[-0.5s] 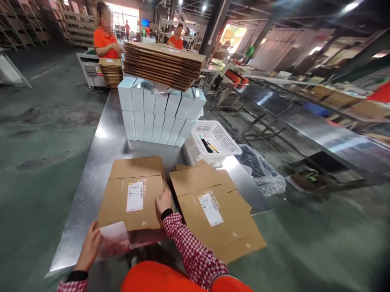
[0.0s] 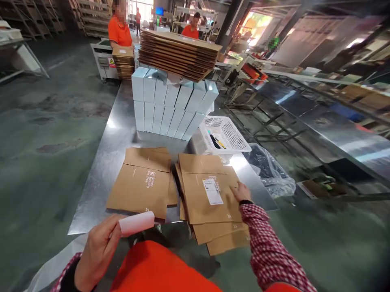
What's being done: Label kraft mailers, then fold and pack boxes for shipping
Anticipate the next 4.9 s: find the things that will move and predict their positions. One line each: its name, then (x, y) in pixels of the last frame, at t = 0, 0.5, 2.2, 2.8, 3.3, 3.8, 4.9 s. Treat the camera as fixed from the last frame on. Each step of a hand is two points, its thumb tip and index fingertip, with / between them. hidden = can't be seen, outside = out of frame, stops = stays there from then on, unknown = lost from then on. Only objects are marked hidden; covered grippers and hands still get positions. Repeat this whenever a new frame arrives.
flat kraft mailer with small print: (142, 182) (142, 182) (142, 182) (143, 183) (196, 190) (207, 195) (207, 195)
strip of label backing paper: (135, 224) (124, 221) (126, 222) (120, 214) (132, 229) (130, 252) (139, 212)
white shipping label: hidden (127, 213) (147, 187) (143, 188) (198, 193) (208, 198) (208, 198)
white shipping label: hidden hidden hidden hidden hidden (145, 240) (156, 172)
left hand: (123, 223)/(129, 225) (116, 210)/(113, 196) (120, 214)/(125, 214) (112, 200)/(115, 200) (121, 226)/(126, 223) (118, 221)/(113, 205) (130, 211)/(133, 214)
right hand: (225, 179)/(226, 177) (131, 222)/(128, 221) (144, 184)/(148, 172) (163, 190)/(169, 186) (219, 183)/(219, 178) (142, 237)/(139, 230) (157, 162)/(157, 163)

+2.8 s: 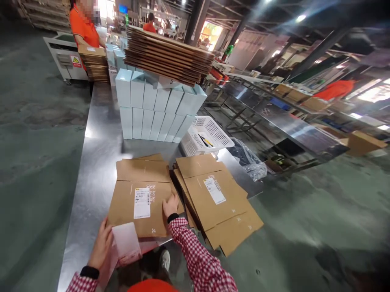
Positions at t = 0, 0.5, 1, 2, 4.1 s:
flat kraft mailer with small print: (142, 198) (199, 194) (209, 196) (209, 196) hidden
flat kraft mailer with large sbeauty logo: hidden (145, 194) (145, 194) (145, 194) (217, 195)
strip of label backing paper: (124, 245) (153, 269) outside (147, 236) (149, 247)
white shipping label: (142, 203) (201, 196) (211, 199) (211, 199) hidden
white shipping label: hidden hidden (173, 278) (156, 183) (216, 181)
left hand: (111, 231)/(114, 228) (141, 272)/(143, 261) (139, 269)/(124, 247) (138, 238)/(141, 241) (137, 252)/(138, 239)
right hand: (165, 201)/(170, 194) (222, 183)/(218, 178) (169, 274)/(160, 264) (155, 174)/(155, 173) (195, 192)/(194, 174)

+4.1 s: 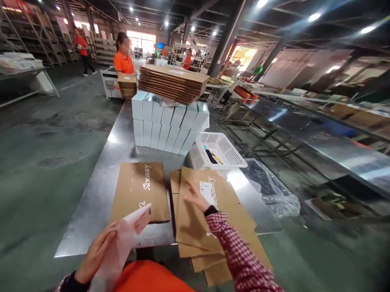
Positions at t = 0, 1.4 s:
flat kraft mailer with large sbeauty logo: (205, 208) (202, 197)
white shipping label: (208, 195) (201, 188)
white shipping label: (139, 221) (144, 182)
right hand: (183, 200)/(186, 184) (145, 175)/(147, 174)

